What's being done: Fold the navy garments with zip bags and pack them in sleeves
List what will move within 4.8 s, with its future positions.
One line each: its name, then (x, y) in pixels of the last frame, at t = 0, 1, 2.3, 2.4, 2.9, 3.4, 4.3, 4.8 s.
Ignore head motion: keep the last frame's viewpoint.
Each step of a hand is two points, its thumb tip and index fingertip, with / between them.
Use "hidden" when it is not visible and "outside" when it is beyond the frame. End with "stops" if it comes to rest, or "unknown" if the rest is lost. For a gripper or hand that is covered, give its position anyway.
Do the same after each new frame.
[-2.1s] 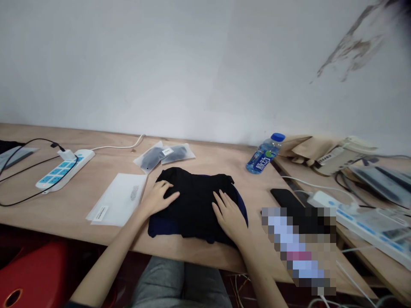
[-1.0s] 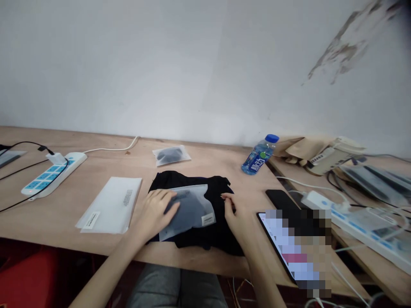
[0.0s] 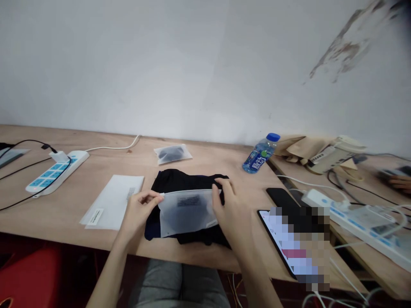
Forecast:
frosted zip bag: (187, 212) (190, 206) (181, 245) (180, 241) (125, 199) (115, 202) stops
navy garment: (187, 213) (193, 211) (185, 241) (184, 237) (198, 212) (194, 203) (215, 198) (212, 195)
right hand: (213, 188)/(211, 182) (224, 207)/(218, 205) (212, 224)/(191, 220) (211, 223)/(190, 221) (216, 211)/(209, 207) (214, 207)/(215, 199) (242, 210)/(247, 201) (235, 204)/(229, 198)

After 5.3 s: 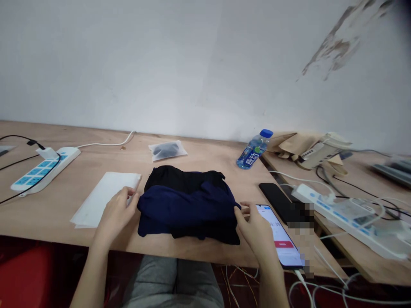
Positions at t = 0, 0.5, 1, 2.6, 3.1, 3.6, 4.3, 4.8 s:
frosted zip bag: (168, 151) (168, 151) (168, 151) (168, 151) (169, 148) (185, 181) (188, 212) (204, 196)
navy garment: (188, 204) (184, 213) (195, 223) (188, 192) (184, 224) stops
navy garment: (166, 151) (166, 151) (166, 151) (166, 151) (169, 148) (183, 180) (188, 213) (202, 198)
left hand: (138, 193)/(138, 194) (159, 203)/(163, 199) (150, 226)/(150, 227) (162, 171)/(161, 174) (164, 148)/(162, 148) (158, 181)/(160, 183) (200, 179)/(203, 182) (171, 179)/(175, 184)
right hand: (235, 206)/(236, 205) (213, 192)/(209, 193) (248, 213)/(247, 208) (205, 200)/(208, 189) (206, 200)/(208, 190) (224, 196)/(220, 189) (205, 182)/(206, 188) (236, 179)/(234, 183)

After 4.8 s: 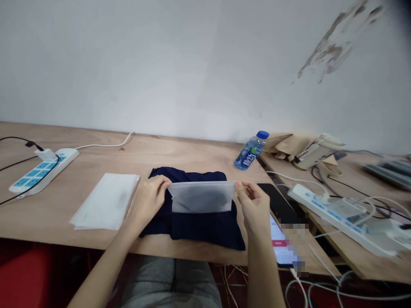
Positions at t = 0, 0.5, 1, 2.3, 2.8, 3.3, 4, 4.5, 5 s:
frosted zip bag: (202, 197) (193, 199) (187, 207) hidden (103, 200) stops
navy garment: (200, 199) (194, 200) (194, 210) (194, 198) (192, 201) (168, 208) (184, 200) (194, 191) (193, 196)
left hand: (170, 181)/(174, 185) (165, 198)/(172, 196) (166, 204)/(172, 200) unknown
right hand: (233, 180)/(231, 184) (219, 201)/(216, 194) (208, 204)/(199, 200) (208, 199)/(210, 196) (205, 208)/(211, 210) (175, 232)/(162, 228) (208, 213)/(203, 205) (220, 189)/(216, 187) (216, 213)/(210, 197)

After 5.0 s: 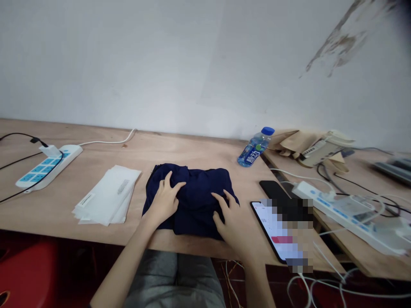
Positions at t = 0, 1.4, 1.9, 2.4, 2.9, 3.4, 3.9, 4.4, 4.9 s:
navy garment: (196, 192) (180, 193) (199, 186) (205, 192) (194, 195) (194, 198) (192, 199) stops
left hand: (174, 196)/(183, 181) (183, 204)/(176, 201) (145, 168)/(146, 166) unknown
right hand: (219, 209)/(213, 193) (226, 191)/(228, 193) (258, 185)/(257, 181) (281, 163)/(280, 157) (213, 200)/(214, 199) (211, 225)/(209, 228) (204, 191)/(207, 179) (205, 183)/(211, 172) (206, 182)/(212, 171)

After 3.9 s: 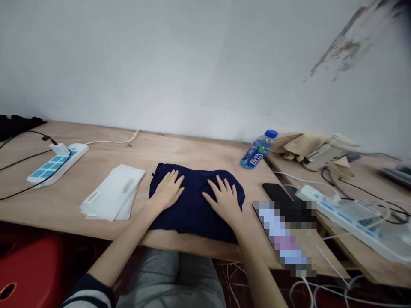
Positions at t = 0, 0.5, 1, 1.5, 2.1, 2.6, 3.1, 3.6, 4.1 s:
left hand: (181, 185)/(182, 176) (177, 182)/(173, 167) (179, 184)/(172, 170) (174, 193)/(172, 179) stops
right hand: (206, 191)/(210, 180) (208, 183)/(214, 173) (208, 183)/(215, 173) (204, 195)/(217, 184) stops

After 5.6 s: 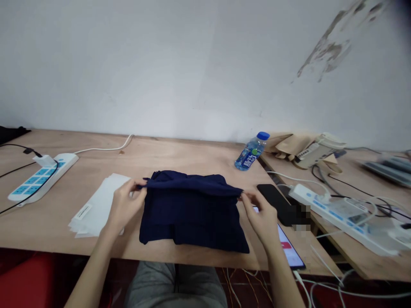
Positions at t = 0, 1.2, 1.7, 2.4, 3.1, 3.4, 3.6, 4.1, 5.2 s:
frosted zip bag: (100, 204) (100, 204) (100, 204) (100, 204) (100, 204) (100, 204) (100, 204) (107, 201) (194, 184)
navy garment: (193, 187) (202, 203) (201, 203) (201, 200) (194, 206) (193, 205) (193, 204) (190, 203) (200, 199)
left hand: (144, 187)/(146, 184) (182, 238)/(189, 229) (151, 215)/(150, 204) (163, 223)/(167, 220) (176, 220)/(181, 202) (173, 223)/(179, 207) (148, 212)/(150, 202) (119, 208)/(117, 207) (183, 192)/(195, 186)
right hand: (241, 195)/(241, 194) (208, 190)/(208, 192) (216, 206)/(218, 211) (210, 197)/(211, 193) (197, 203)/(199, 202) (188, 200)/(197, 199) (188, 198)/(196, 201) (184, 201)/(192, 193) (208, 207)/(198, 198)

